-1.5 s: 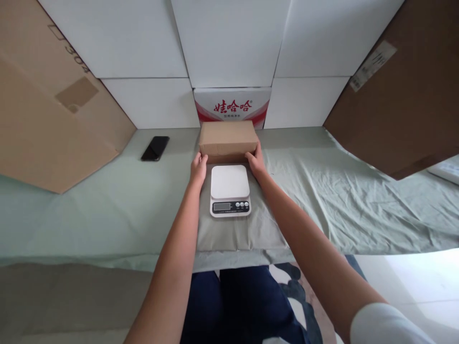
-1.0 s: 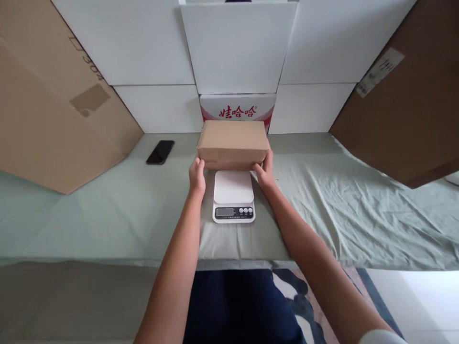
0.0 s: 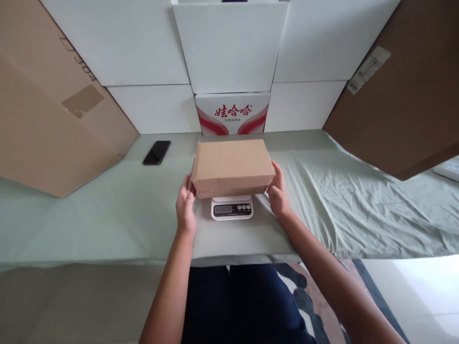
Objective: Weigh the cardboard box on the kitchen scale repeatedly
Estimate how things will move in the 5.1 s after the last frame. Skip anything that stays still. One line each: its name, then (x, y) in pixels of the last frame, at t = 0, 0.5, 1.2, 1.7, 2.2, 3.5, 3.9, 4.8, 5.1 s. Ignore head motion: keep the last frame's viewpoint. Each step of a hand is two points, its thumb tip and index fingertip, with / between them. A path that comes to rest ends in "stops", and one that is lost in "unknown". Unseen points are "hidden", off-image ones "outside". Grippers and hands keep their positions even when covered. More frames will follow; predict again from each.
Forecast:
small brown cardboard box: (232, 168) (234, 141) (232, 147) (231, 148) (234, 170) (229, 147) (229, 146) (234, 167) (232, 168)
left hand: (190, 190)/(190, 176) (189, 160)/(200, 155) (193, 154)/(202, 152) (193, 175)/(199, 163) (194, 199)/(200, 184) (195, 156)/(200, 153) (198, 157)/(205, 155) (189, 202)/(198, 185) (188, 201)/(195, 184)
right hand: (266, 185)/(270, 162) (267, 158)/(272, 135) (258, 152)/(262, 141) (258, 174)/(267, 150) (266, 189)/(270, 168) (255, 155)/(262, 139) (250, 157)/(253, 143) (261, 194)/(270, 169) (262, 191)/(269, 169)

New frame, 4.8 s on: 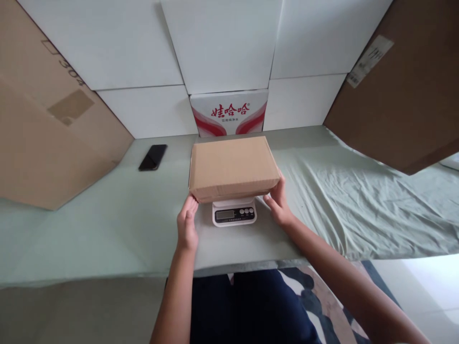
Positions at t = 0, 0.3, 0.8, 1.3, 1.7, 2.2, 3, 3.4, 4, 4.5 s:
small brown cardboard box: (233, 169) (231, 171) (236, 166) (228, 147) (227, 148) (224, 141) (231, 172) (231, 171) (228, 147) (228, 149)
left hand: (187, 210)/(196, 190) (186, 209)/(193, 189) (190, 202)/(198, 183) (194, 160)/(201, 155) (183, 162)/(194, 157) (192, 165)/(192, 155) (192, 213)/(192, 193) (189, 208)/(190, 189) (199, 158)/(204, 155) (194, 160)/(202, 160)
right hand: (264, 198)/(271, 170) (265, 194)/(271, 170) (274, 182)/(276, 154) (253, 154)/(256, 140) (259, 156)/(264, 141) (252, 160)/(257, 137) (267, 193)/(273, 166) (270, 192)/(272, 163) (254, 155)/(256, 139) (254, 159)/(257, 142)

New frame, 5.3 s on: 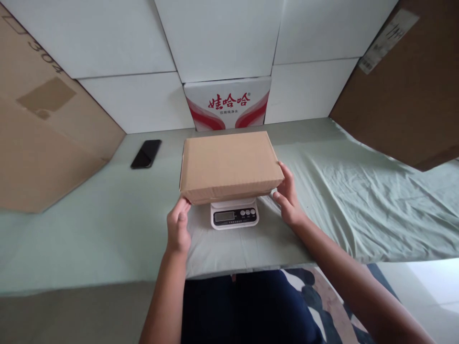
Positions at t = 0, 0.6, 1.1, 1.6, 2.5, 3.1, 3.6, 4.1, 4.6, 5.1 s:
small brown cardboard box: (230, 167) (229, 161) (226, 143) (227, 143) (232, 170) (230, 164) (226, 145) (226, 144) (229, 142) (229, 170)
left hand: (181, 211)/(195, 190) (178, 196)/(189, 175) (194, 158)/(202, 158) (185, 157)/(195, 155) (181, 212)/(193, 193) (185, 199)/(192, 174) (190, 156)/(199, 151) (186, 157)/(196, 156) (172, 189)/(192, 170) (173, 215)/(185, 191)
right hand: (273, 192)/(278, 163) (275, 184)/(277, 153) (256, 151)/(255, 135) (260, 153)/(260, 134) (275, 193)/(278, 165) (275, 182)/(278, 151) (257, 150)/(256, 135) (257, 153)/(258, 136) (274, 173)/(281, 140) (277, 193)/(278, 165)

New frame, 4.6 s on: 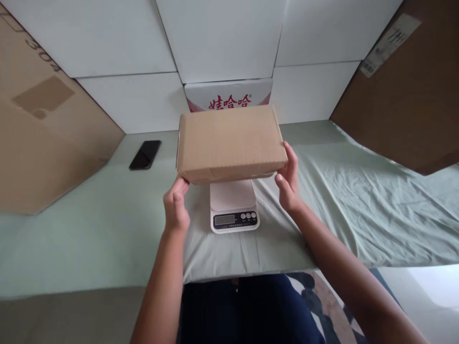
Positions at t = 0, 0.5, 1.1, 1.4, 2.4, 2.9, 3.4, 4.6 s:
small brown cardboard box: (230, 144) (230, 173) (229, 140) (225, 147) (232, 161) (232, 172) (234, 140) (236, 171)
left hand: (172, 192)/(192, 173) (172, 219)/(185, 193) (172, 158)/(192, 150) (181, 160)/(194, 155) (171, 209)/(183, 182) (171, 223)/(183, 190) (172, 174)/(190, 160) unknown
right hand: (276, 177)/(283, 144) (279, 197)/(280, 168) (265, 152)/(265, 129) (257, 155)/(255, 136) (276, 186)/(283, 153) (288, 190)/(289, 159) (284, 158)/(278, 131) (279, 192)/(284, 160)

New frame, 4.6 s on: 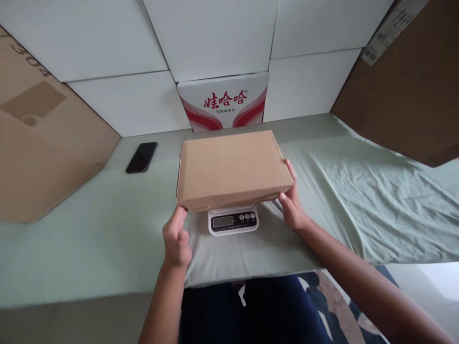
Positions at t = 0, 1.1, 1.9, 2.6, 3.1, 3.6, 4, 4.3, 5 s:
small brown cardboard box: (233, 171) (231, 163) (230, 145) (230, 144) (229, 147) (231, 171) stops
right hand: (278, 192)/(282, 158) (286, 186)/(285, 147) (268, 148)/(269, 131) (263, 151)/(262, 132) (272, 168)/(277, 136) (276, 195)/(282, 163) (276, 195)/(281, 163) (287, 191)/(290, 157) (285, 191)/(284, 159)

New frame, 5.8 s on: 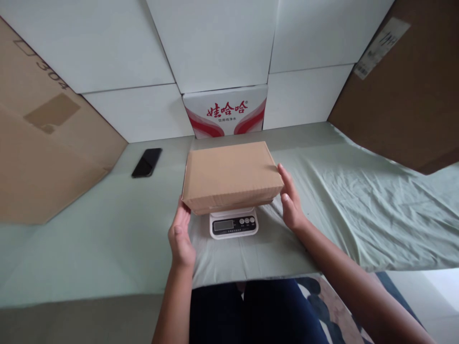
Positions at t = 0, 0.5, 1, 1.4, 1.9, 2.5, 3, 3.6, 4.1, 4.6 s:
small brown cardboard box: (232, 177) (231, 176) (229, 137) (226, 150) (227, 151) (227, 152) (227, 152) (223, 142) (235, 179) (233, 178)
left hand: (174, 226)/(183, 198) (175, 225)/(184, 197) (179, 173)/(190, 161) (191, 165)/(199, 162) (192, 165)/(200, 162) (175, 164)/(183, 159) (179, 165)/(191, 159) (183, 170)/(193, 162) (185, 229)/(196, 202) (186, 221)/(196, 197)
right hand: (282, 195)/(279, 167) (283, 194)/(280, 166) (275, 163)/(276, 132) (256, 157)/(258, 139) (257, 155)/(258, 139) (268, 152)/(271, 139) (263, 153)/(264, 141) (259, 167)/(264, 139) (276, 200)/(280, 173) (274, 199)/(279, 171)

